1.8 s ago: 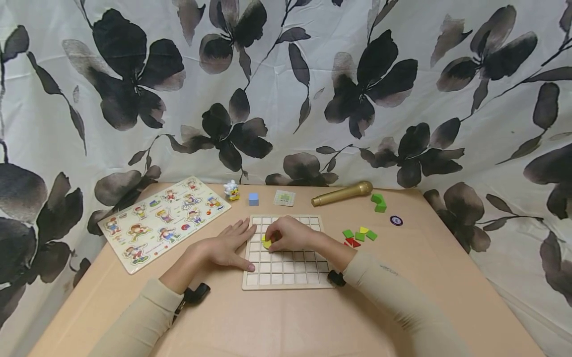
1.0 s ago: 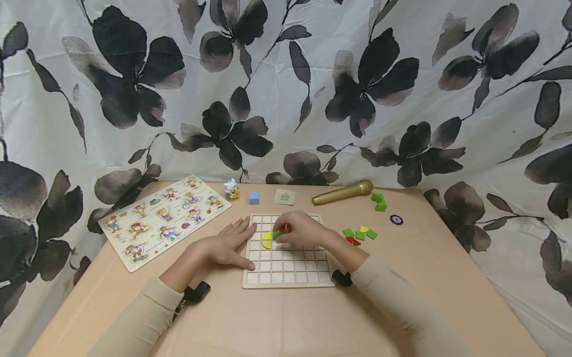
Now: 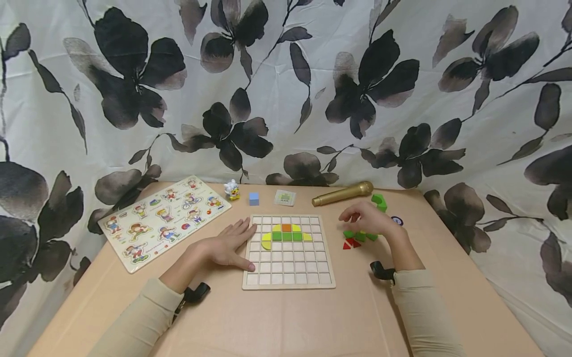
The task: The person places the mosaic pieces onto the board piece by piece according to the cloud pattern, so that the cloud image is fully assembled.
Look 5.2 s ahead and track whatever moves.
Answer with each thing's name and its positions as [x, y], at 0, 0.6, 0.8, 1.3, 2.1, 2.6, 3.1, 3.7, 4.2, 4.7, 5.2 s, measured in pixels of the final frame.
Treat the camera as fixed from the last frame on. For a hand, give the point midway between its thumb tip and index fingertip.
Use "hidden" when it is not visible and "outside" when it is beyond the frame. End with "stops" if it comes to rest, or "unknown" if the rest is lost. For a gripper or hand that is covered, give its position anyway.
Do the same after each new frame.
green square mosaic piece: [348, 234] [347, 234] [348, 233] [326, 220] [275, 246] stops
green square mosaic piece: [359, 237] [359, 237] [359, 237] [359, 237] [359, 237] [359, 237] [359, 237] [359, 237] [359, 237] [359, 235] [334, 221]
right hand: [341, 225] [346, 235] [347, 235] [325, 220] [271, 246] [271, 245] [268, 249] [300, 220] [351, 225] [357, 237] [334, 223]

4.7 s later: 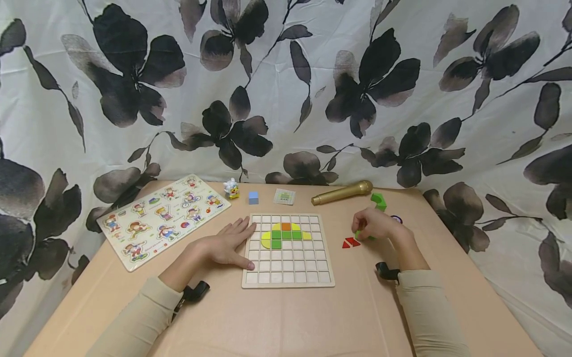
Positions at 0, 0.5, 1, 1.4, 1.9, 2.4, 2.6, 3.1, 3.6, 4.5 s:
green square mosaic piece: [358, 234] [334, 220] [298, 230] [288, 241] stops
green square mosaic piece: [371, 235] [371, 235] [371, 235] [371, 235] [371, 235] [371, 235] [371, 235] [371, 235] [369, 234] [359, 223]
right hand: [356, 236] [333, 222] [298, 232] [288, 245] [287, 248] [289, 246] [291, 242] [335, 220] [367, 231] [361, 222]

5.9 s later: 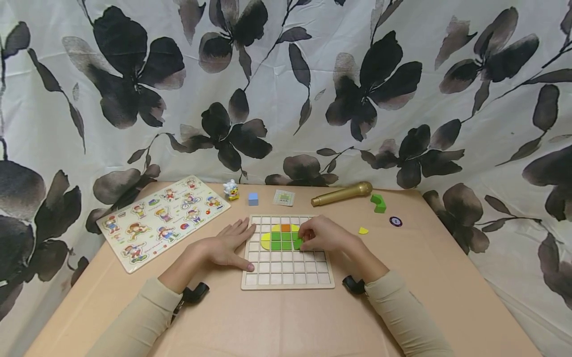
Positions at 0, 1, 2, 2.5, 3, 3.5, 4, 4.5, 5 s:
yellow quarter-circle mosaic piece: [364, 231] hidden [362, 229] [342, 225] [318, 235] [308, 244] stops
right hand: [298, 246] [330, 218] [359, 232] [342, 225] [317, 234] [307, 246] [304, 248] [332, 224] [348, 233]

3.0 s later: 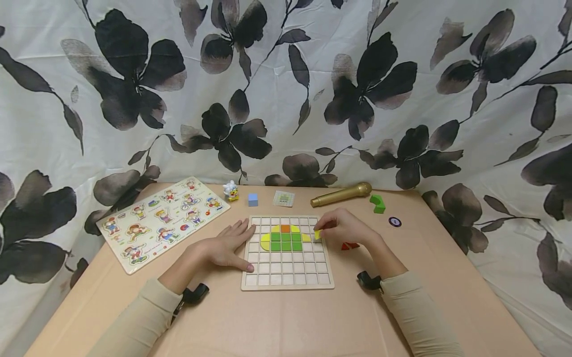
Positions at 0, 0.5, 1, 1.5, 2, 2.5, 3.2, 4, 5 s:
yellow quarter-circle mosaic piece: [317, 235] [308, 244] stops
red triangle mosaic piece: [349, 244] [349, 244] [349, 244] [349, 244] [349, 244] [347, 242] [349, 237] [297, 233] [275, 258]
right hand: [316, 234] [307, 246] [304, 248] [332, 224] [348, 233] [346, 244] [346, 242] [297, 237] [276, 258]

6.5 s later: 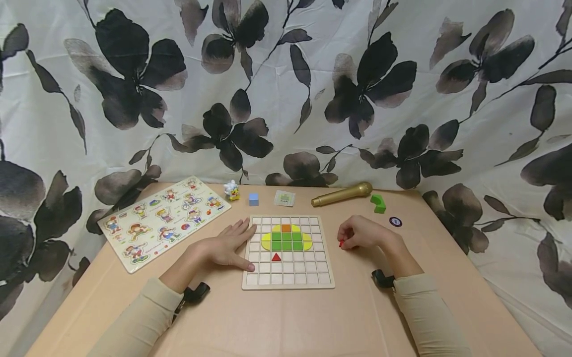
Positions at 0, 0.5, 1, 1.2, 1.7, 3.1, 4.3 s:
red triangle mosaic piece: [341, 243] [331, 236] [301, 240] [292, 245] [287, 257] stops
right hand: [341, 247] [329, 240] [300, 244] [290, 250] [286, 260] [351, 227] [350, 246]

